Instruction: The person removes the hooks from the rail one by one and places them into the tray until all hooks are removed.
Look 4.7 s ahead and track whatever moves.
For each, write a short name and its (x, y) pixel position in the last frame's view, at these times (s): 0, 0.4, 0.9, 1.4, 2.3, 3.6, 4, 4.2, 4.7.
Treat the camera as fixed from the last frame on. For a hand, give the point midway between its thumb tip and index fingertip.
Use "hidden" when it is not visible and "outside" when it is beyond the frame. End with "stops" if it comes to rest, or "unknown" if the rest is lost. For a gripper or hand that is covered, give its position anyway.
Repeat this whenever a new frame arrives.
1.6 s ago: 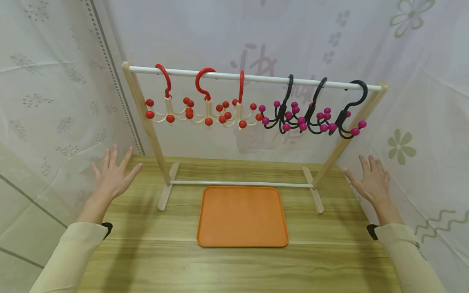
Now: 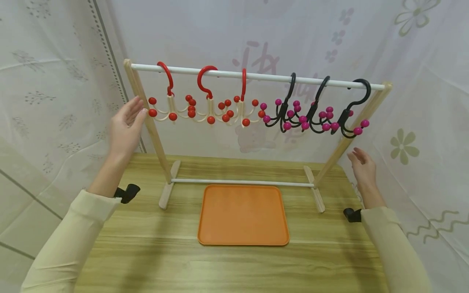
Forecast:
red and cream multi-prong hook: (171, 99) (171, 99) (171, 99) (173, 100) (169, 100) (169, 122) (180, 139) (185, 145) (201, 162)
left hand: (134, 101) (147, 95) (161, 81) (170, 77) (159, 74) (161, 106) (171, 124) (177, 131) (194, 151)

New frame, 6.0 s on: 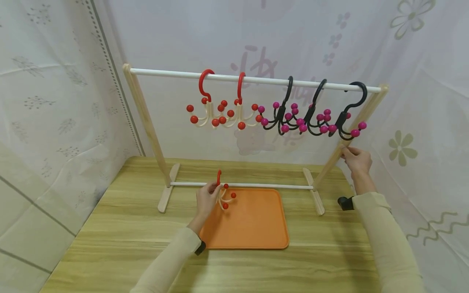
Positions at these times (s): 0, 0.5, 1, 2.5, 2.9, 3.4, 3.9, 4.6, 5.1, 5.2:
red and cream multi-prong hook: (210, 105) (210, 105) (210, 105) (210, 105) (210, 105) (209, 105) (210, 106) (199, 97) (193, 106) (193, 109)
left hand: (215, 185) (216, 191) (216, 192) (184, 89) (192, 84) (199, 82) (199, 82) (191, 70) (184, 83) (183, 86)

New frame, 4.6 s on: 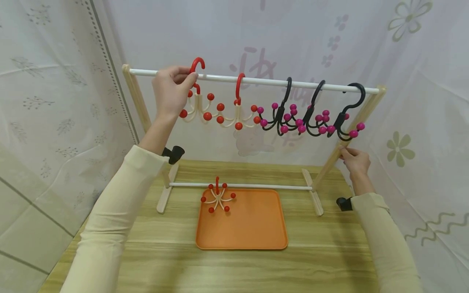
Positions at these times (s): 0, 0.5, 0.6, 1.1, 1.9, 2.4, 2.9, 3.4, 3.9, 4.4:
red and cream multi-prong hook: (198, 98) (191, 107) (191, 109) (197, 131) (224, 158) (239, 174) (244, 189) (244, 195) (243, 198) (243, 199)
left hand: (190, 71) (182, 83) (181, 87) (189, 112) (217, 146) (234, 166) (240, 181) (240, 189) (239, 194) (240, 196)

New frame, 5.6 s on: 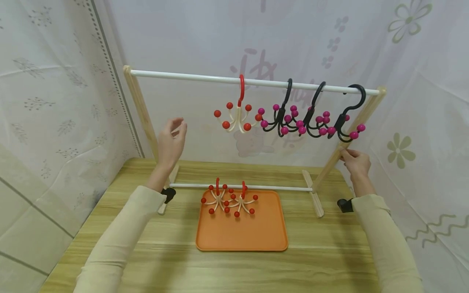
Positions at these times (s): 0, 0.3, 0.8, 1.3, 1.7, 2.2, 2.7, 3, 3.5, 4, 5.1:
left hand: (177, 121) (153, 109) (135, 105) (130, 103) (137, 112) (139, 115) stops
right hand: (339, 148) (340, 148) (340, 148) (339, 148) (340, 148) (340, 149) (332, 157) (314, 153) (298, 133) (284, 112) (245, 100)

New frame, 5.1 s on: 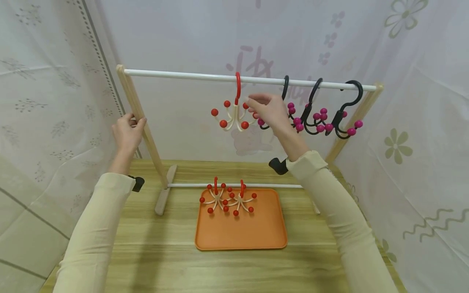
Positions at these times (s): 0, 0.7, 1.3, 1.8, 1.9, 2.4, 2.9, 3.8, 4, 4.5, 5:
red and cream multi-prong hook: (236, 107) (236, 107) (235, 107) (233, 104) (232, 107) (234, 133) (244, 156) (266, 175) (268, 181) (270, 196) (269, 199)
right hand: (241, 98) (231, 91) (233, 92) (232, 89) (232, 93) (234, 121) (244, 147) (266, 170) (269, 178) (268, 192) (266, 195)

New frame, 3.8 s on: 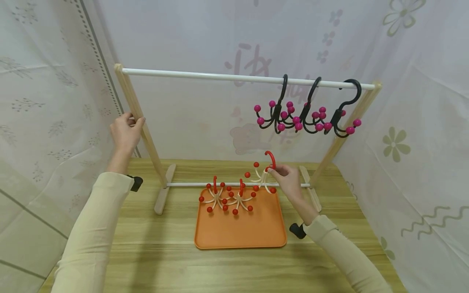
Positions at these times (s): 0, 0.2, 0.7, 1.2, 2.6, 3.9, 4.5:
red and cream multi-prong hook: (265, 174) (267, 181) (269, 195) (268, 198) stops
right hand: (265, 169) (268, 177) (267, 191) (265, 195) (282, 155) (275, 86) (276, 83)

